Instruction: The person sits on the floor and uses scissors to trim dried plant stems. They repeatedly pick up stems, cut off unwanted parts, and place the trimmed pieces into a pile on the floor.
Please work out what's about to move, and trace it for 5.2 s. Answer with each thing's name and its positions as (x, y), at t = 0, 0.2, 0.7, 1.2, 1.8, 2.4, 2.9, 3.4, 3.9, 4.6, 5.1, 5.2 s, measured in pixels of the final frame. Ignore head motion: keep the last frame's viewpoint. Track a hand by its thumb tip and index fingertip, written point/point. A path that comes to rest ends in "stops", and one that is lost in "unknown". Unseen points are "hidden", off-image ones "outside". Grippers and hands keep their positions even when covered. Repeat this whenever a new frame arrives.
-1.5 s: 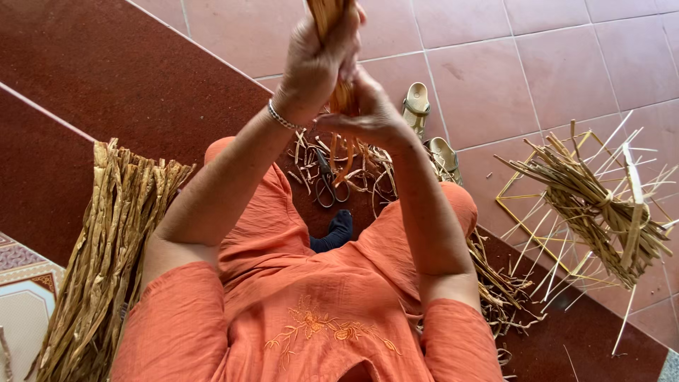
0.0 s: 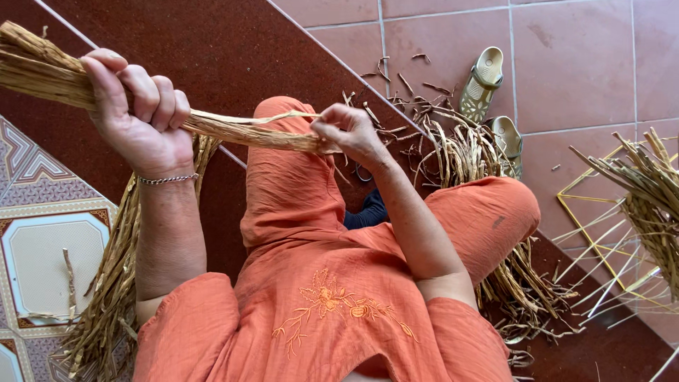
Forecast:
small bunch of dried plant stems: (196, 123) (205, 124) (199, 130) (203, 163) (220, 177) (252, 169) (248, 165) (250, 158) (258, 166) stops
black metal scissors: (369, 148) (369, 148) (369, 148) (369, 148) (369, 148) (369, 148) (369, 148) (372, 139) (394, 152) (359, 141) (368, 136) (370, 137)
left hand: (83, 73)/(127, 78) (100, 69)/(143, 76) (76, 73)/(97, 63) (20, 146)/(42, 135) (67, 190)/(46, 195) (332, 130)/(336, 138) (323, 119)/(321, 125) (318, 107)/(321, 107) (329, 112)/(331, 109) (332, 120)/(336, 115) stops
right hand: (317, 125)/(316, 123) (353, 96)/(352, 97) (352, 151)/(365, 84) (294, 169)/(293, 156) (328, 154)/(326, 147) (336, 128)/(343, 110) (364, 160)/(378, 144) (364, 150)/(383, 138) (386, 145)/(394, 129) (347, 151)/(360, 127) (370, 137)/(360, 130) (370, 138)/(360, 131)

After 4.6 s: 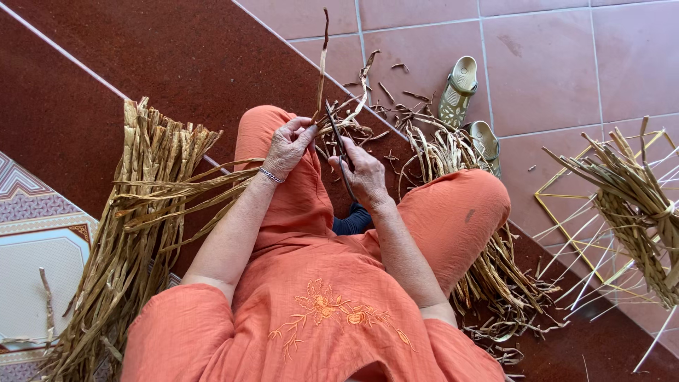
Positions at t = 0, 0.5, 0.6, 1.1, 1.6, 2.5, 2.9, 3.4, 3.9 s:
black metal scissors: (341, 146) (350, 142) (351, 142) (367, 136) (385, 131) (339, 164) (337, 163) (348, 157) (362, 151)
left hand: (315, 128)/(318, 124) (313, 127)/(318, 118) (314, 128)/(319, 119) (318, 136)/(323, 128) (317, 144)/(320, 135) (311, 141)/(312, 130) stops
right hand: (330, 158)/(342, 134) (352, 144)/(343, 137) (352, 144)/(342, 139) (363, 140)/(360, 126) (383, 137)/(369, 130) (347, 154)/(320, 160) (317, 172)/(330, 145) (332, 158)/(340, 138) (353, 151)/(344, 150)

